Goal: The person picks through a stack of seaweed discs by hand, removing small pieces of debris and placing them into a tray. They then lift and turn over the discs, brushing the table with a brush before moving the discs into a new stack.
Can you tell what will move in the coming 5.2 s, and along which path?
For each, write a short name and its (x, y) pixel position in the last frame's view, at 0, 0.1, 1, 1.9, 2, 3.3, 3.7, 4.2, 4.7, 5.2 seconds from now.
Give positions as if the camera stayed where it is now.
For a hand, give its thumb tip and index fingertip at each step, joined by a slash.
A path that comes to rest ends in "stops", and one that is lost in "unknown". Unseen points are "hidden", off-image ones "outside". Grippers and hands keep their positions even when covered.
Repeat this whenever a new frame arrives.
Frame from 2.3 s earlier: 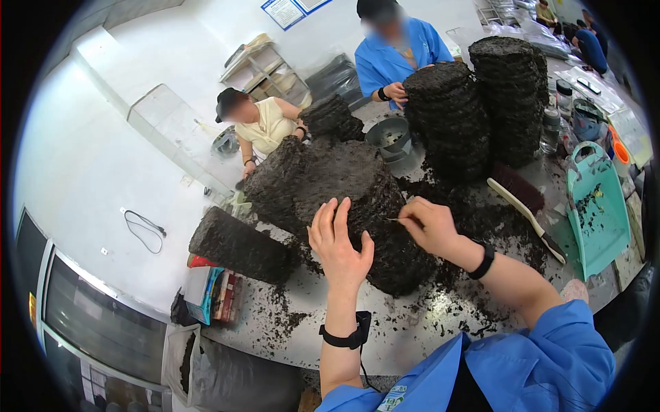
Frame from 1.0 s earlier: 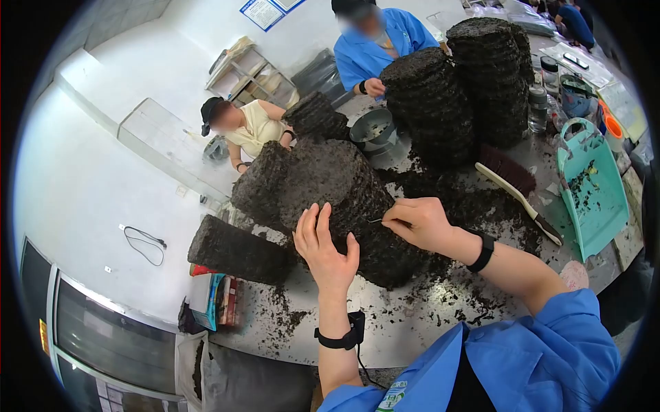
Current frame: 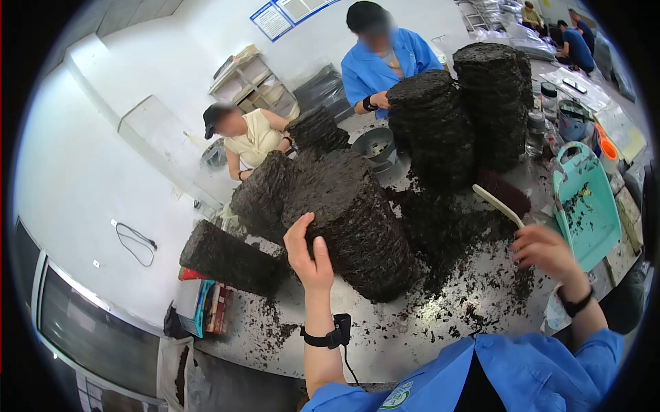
stack of dark seaweed discs: (340, 211) (340, 211) (339, 212) (474, 241) (479, 236) (489, 257) stops
round dark seaweed disc: (325, 191) (325, 191) (316, 199) (451, 254) (457, 243) (414, 205) (438, 208) (374, 294) (370, 285) (393, 252)
left hand: (318, 236)/(310, 217) (306, 231)/(301, 214) (303, 255)/(293, 239) (434, 270)/(432, 258) (456, 278)/(437, 250) (363, 236)/(374, 222) (380, 238)/(392, 222) (330, 315)/(339, 301) (336, 310)/(344, 301) (353, 259)/(348, 248)
right hand: (530, 248)/(520, 232) (460, 283)/(448, 289) (389, 177)/(384, 195) (510, 259)/(519, 230) (515, 254)/(522, 228) (529, 252)/(532, 230) (527, 252)/(529, 233) (538, 241)/(537, 227) (534, 240)/(532, 228) (500, 237)/(501, 229)

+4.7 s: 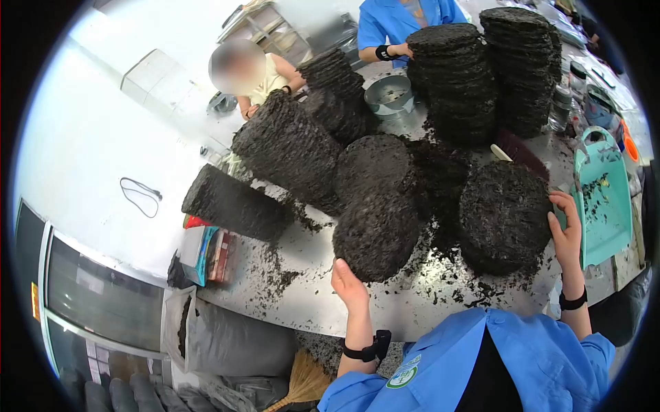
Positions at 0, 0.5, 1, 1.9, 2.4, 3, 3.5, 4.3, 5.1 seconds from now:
round dark seaweed disc: (376, 235) (415, 200) (492, 212) (498, 213) (481, 215) (380, 265) (400, 252) (491, 252) (491, 252)
round dark seaweed disc: (505, 213) (505, 213) (505, 213) (505, 213) (505, 213) (505, 213) (505, 213) (502, 189) (434, 205)
left hand: (338, 260)/(347, 251) (360, 204)/(355, 191) (430, 185)/(425, 180) (441, 192)/(436, 173) (419, 193)/(412, 178) (332, 262)/(340, 260) (354, 238)/(360, 238) (477, 225)/(478, 200) (378, 219)/(386, 209)
right hand: (552, 215)/(552, 201) (525, 201)/(527, 192) (466, 168)/(467, 164) (470, 169)/(471, 165) (507, 178)/(510, 173) (565, 213)/(563, 213) (557, 230)/(554, 228) (555, 218)/(551, 200) (553, 221)/(551, 204)

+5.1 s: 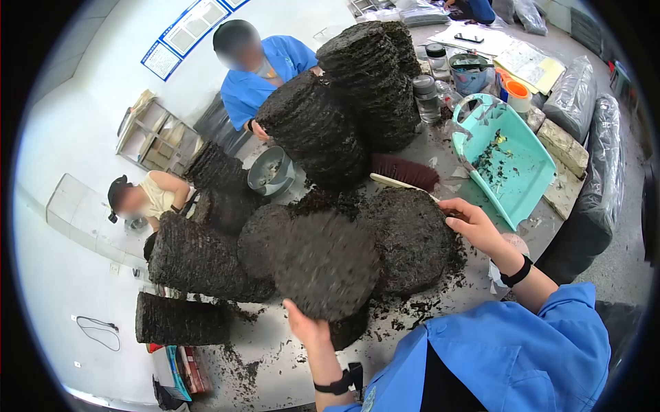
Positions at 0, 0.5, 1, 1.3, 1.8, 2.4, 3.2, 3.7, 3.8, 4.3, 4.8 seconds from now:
round dark seaweed disc: (326, 266) (322, 321) stops
round dark seaweed disc: (409, 239) (409, 239) (409, 239) (409, 239) (409, 239) (409, 239) (392, 241) (291, 239) (293, 244) (362, 232) (375, 233)
left hand: (282, 301)/(290, 286) (295, 334)/(276, 331) (407, 288)/(396, 261) (407, 289)/(395, 262) (408, 290)/(396, 263) (408, 291)/(397, 262) (419, 289)/(399, 255) (256, 284)/(263, 264) (257, 288)/(266, 270) (305, 271)/(321, 250) (309, 268)/(326, 249)
right hand: (447, 221)/(439, 206) (421, 200)/(421, 195) (424, 203)/(426, 198) (473, 176)/(475, 179) (419, 208)/(419, 202) (422, 209)/(420, 205) (439, 222)/(428, 205) (435, 234)/(428, 210) (435, 232)/(427, 213) (426, 214)/(431, 203) (412, 217)/(408, 203)

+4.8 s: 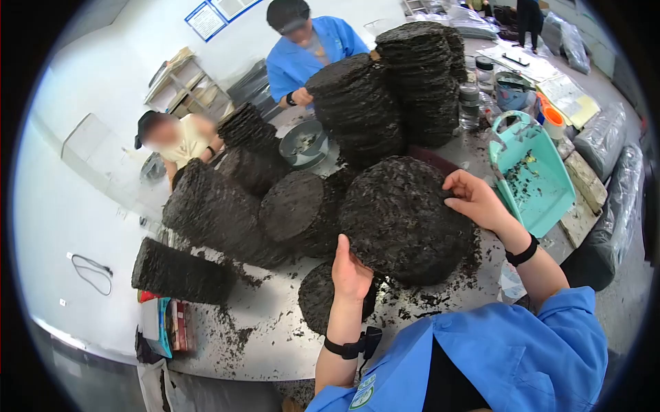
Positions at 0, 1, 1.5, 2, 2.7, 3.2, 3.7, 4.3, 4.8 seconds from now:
round dark seaweed disc: (404, 216) (407, 231) (411, 234) (419, 238) (411, 233) (410, 236) (413, 231) (327, 283) (331, 295)
left hand: (339, 235)/(358, 220) (348, 243)/(364, 234) (356, 246)/(370, 236) (363, 251)/(378, 245) (356, 253)/(370, 241) (369, 260)/(366, 239) (373, 261)/(362, 232) (293, 308)/(295, 293) (374, 280)/(374, 260)
right hand: (447, 205)/(446, 191) (440, 255)/(441, 251) (468, 255)/(467, 248) (444, 266)/(445, 263) (520, 180)/(522, 183) (390, 217)/(389, 210) (396, 215)/(396, 213) (513, 199)/(513, 197) (469, 234)/(473, 230)

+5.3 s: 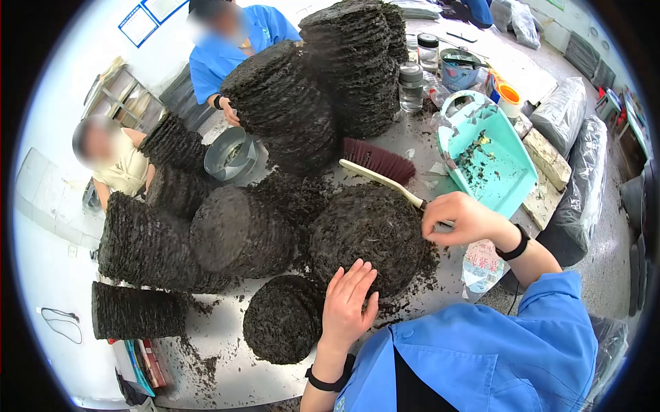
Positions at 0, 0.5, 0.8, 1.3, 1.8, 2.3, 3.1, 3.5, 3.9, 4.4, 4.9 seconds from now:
left hand: (374, 293)/(374, 272) (374, 293)/(375, 273) (375, 293)/(377, 272) (373, 294)/(374, 272) (372, 294)/(373, 273) (372, 294)/(373, 274) (373, 295)/(375, 273) (373, 295)/(374, 273) (374, 297)/(375, 275) (320, 300)/(299, 277) (391, 298)/(383, 265)
right hand: (434, 240)/(435, 237) (430, 244)/(428, 240) (417, 245)/(417, 240) (418, 251)/(419, 247) (478, 220)/(479, 217) (416, 253)/(416, 248) (458, 195)/(456, 189) (376, 245)/(375, 238) (484, 187)/(483, 190) (446, 201)/(442, 188) (411, 207)/(406, 190)

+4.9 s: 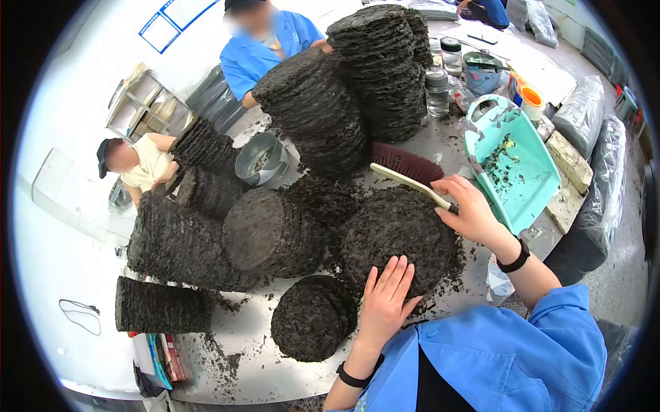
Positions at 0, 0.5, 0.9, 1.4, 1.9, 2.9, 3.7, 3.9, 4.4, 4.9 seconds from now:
round dark seaweed disc: (399, 241) (399, 241) (399, 241) (287, 229) (314, 253) (303, 321) stops
left hand: (418, 297)/(412, 265) (416, 295)/(410, 262) (414, 295)/(408, 264) (252, 284)/(257, 264) (274, 299)/(282, 285) (391, 293)/(388, 273) stops
right hand: (439, 209)/(435, 193) (403, 207)/(402, 204) (508, 187)/(506, 187) (475, 205)/(471, 201) (455, 227)/(452, 222) (410, 257)/(409, 254) (480, 216)/(477, 212) (448, 236)/(442, 227) (449, 239)/(445, 232) (513, 185)/(513, 177)

